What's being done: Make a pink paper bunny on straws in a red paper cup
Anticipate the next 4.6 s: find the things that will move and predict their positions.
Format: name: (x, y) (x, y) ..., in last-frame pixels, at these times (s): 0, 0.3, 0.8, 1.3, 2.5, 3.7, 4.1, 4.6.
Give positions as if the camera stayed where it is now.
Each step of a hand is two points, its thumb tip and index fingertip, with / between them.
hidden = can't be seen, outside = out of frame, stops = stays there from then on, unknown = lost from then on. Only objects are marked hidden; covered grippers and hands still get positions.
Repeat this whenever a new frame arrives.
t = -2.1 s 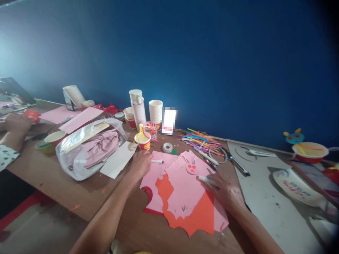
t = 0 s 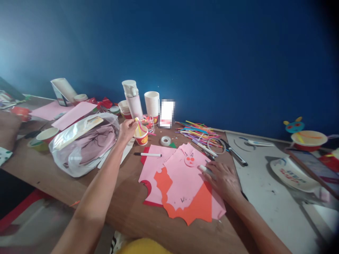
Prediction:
red paper cup with straws attached: (141, 136) (141, 136) (143, 137) (145, 141) (172, 167) (164, 183) (166, 184) (161, 200)
left hand: (137, 123)/(137, 122) (137, 124)/(138, 124) (138, 127)/(139, 126) (138, 130)/(139, 131) (167, 148)/(165, 153) (166, 152)/(165, 156) (167, 153)/(167, 156) (176, 170)/(177, 180)
right hand: (205, 172)/(205, 166) (205, 172)/(206, 167) (205, 173)/(206, 167) (204, 173)/(204, 166) (169, 175)/(175, 154) (181, 160)/(176, 160) (180, 165)/(176, 160) (178, 169)/(171, 159)

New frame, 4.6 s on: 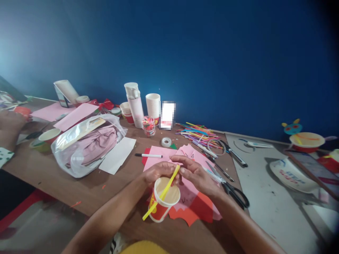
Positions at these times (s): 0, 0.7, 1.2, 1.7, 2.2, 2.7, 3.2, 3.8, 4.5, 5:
red paper cup with straws attached: (163, 200) (168, 194) (165, 195) (164, 197) (164, 197) (167, 194) (166, 192) (167, 195) stops
roll of clear tape: (166, 142) (166, 142) (166, 142) (166, 142) (164, 142) (189, 150) (183, 154) (175, 159) (174, 158) (173, 158)
left hand: (177, 170)/(178, 180) (176, 169)/(180, 167) (178, 167)/(175, 171) (179, 172)/(180, 169) (177, 171)/(177, 169) (178, 168)/(180, 163) (171, 157)/(171, 155) (171, 161)/(170, 163) (171, 158)/(173, 160) (170, 158)/(172, 158)
right hand: (179, 169)/(172, 159) (179, 164)/(179, 168) (182, 160)/(179, 157) (175, 147)/(174, 142) (162, 143)/(163, 134) (196, 145)/(184, 142) (188, 158)/(185, 145) (175, 168)/(180, 150) (177, 165)/(177, 150) (178, 168)/(176, 162)

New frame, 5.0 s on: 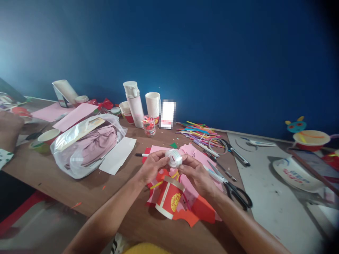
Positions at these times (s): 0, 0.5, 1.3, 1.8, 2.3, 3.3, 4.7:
roll of clear tape: (174, 158) (178, 164) (177, 163) (175, 169) (176, 167) stops
left hand: (171, 158)/(173, 158) (175, 165)/(177, 162) (177, 168)/(173, 163) (174, 170)/(175, 168) (170, 169)/(174, 167) (172, 168)/(173, 173) (173, 170)/(174, 169)
right hand: (179, 168)/(177, 162) (183, 164)/(183, 167) (182, 165)/(180, 164) (179, 173)/(173, 168) (178, 172)/(175, 167) (175, 172)/(171, 167) (183, 169)/(176, 162)

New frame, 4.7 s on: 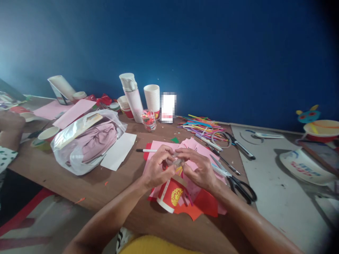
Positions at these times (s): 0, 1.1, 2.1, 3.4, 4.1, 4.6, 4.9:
roll of clear tape: (177, 162) (177, 161) (176, 162) (177, 162) (177, 163) (178, 160) (174, 151)
left hand: (174, 166)/(174, 164) (174, 163)/(174, 164) (174, 161)/(173, 163) (176, 164)/(174, 165) (178, 165)/(175, 165) (175, 163)/(174, 164) (171, 154)/(174, 154)
right hand: (184, 164)/(177, 158) (180, 165)/(175, 154) (181, 164)/(174, 156) (184, 163)/(176, 158) (184, 162)/(178, 161) (183, 161)/(176, 155) (182, 155)/(180, 150)

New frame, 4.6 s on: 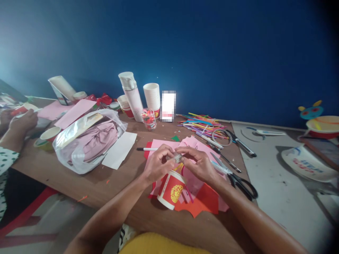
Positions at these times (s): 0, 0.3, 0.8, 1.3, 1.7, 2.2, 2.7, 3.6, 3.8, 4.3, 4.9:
roll of clear tape: (178, 158) (174, 149) (179, 149) (174, 158) (177, 163) (176, 164) (177, 164) (177, 164) (176, 164) (177, 163) (178, 159)
left hand: (175, 161)/(174, 162) (171, 152)/(174, 152) (175, 158)/(176, 156) (173, 162)/(176, 154) (170, 165)/(172, 161) (168, 163)/(172, 162) (170, 164)/(172, 163) (172, 165)/(172, 163) (171, 165)/(172, 162) (171, 165)/(173, 162) (172, 163)/(173, 159)
right hand: (183, 159)/(176, 153) (183, 153)/(180, 148) (186, 154)/(180, 153) (178, 163)/(177, 163) (175, 168)/(174, 163) (174, 169)/(174, 164) (174, 168)/(175, 165) (174, 167)/(175, 165) (174, 167)/(175, 166) (174, 167)/(176, 165) (178, 162)/(176, 160)

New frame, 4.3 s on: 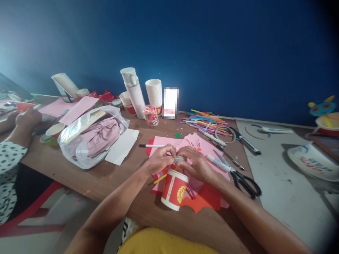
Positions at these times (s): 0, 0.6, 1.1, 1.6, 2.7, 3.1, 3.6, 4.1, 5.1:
roll of clear tape: (179, 159) (180, 156) (179, 158) (179, 157) (180, 157) (181, 153) (180, 158) (181, 161) (183, 153)
left hand: (173, 161)/(175, 158) (174, 160)/(175, 156) (175, 163)/(174, 158) (173, 162)/(175, 158) (173, 161)/(176, 157) (176, 156)/(178, 152) (178, 161)/(178, 157) (177, 163)/(176, 161) (180, 159)/(183, 153)
right hand: (176, 163)/(178, 161) (180, 158)/(178, 157) (180, 160)/(177, 159) (180, 160)/(178, 158) (179, 161)/(179, 159) (181, 157)/(180, 153) (181, 161)/(179, 156) (181, 163)/(179, 160) (183, 160)/(180, 151)

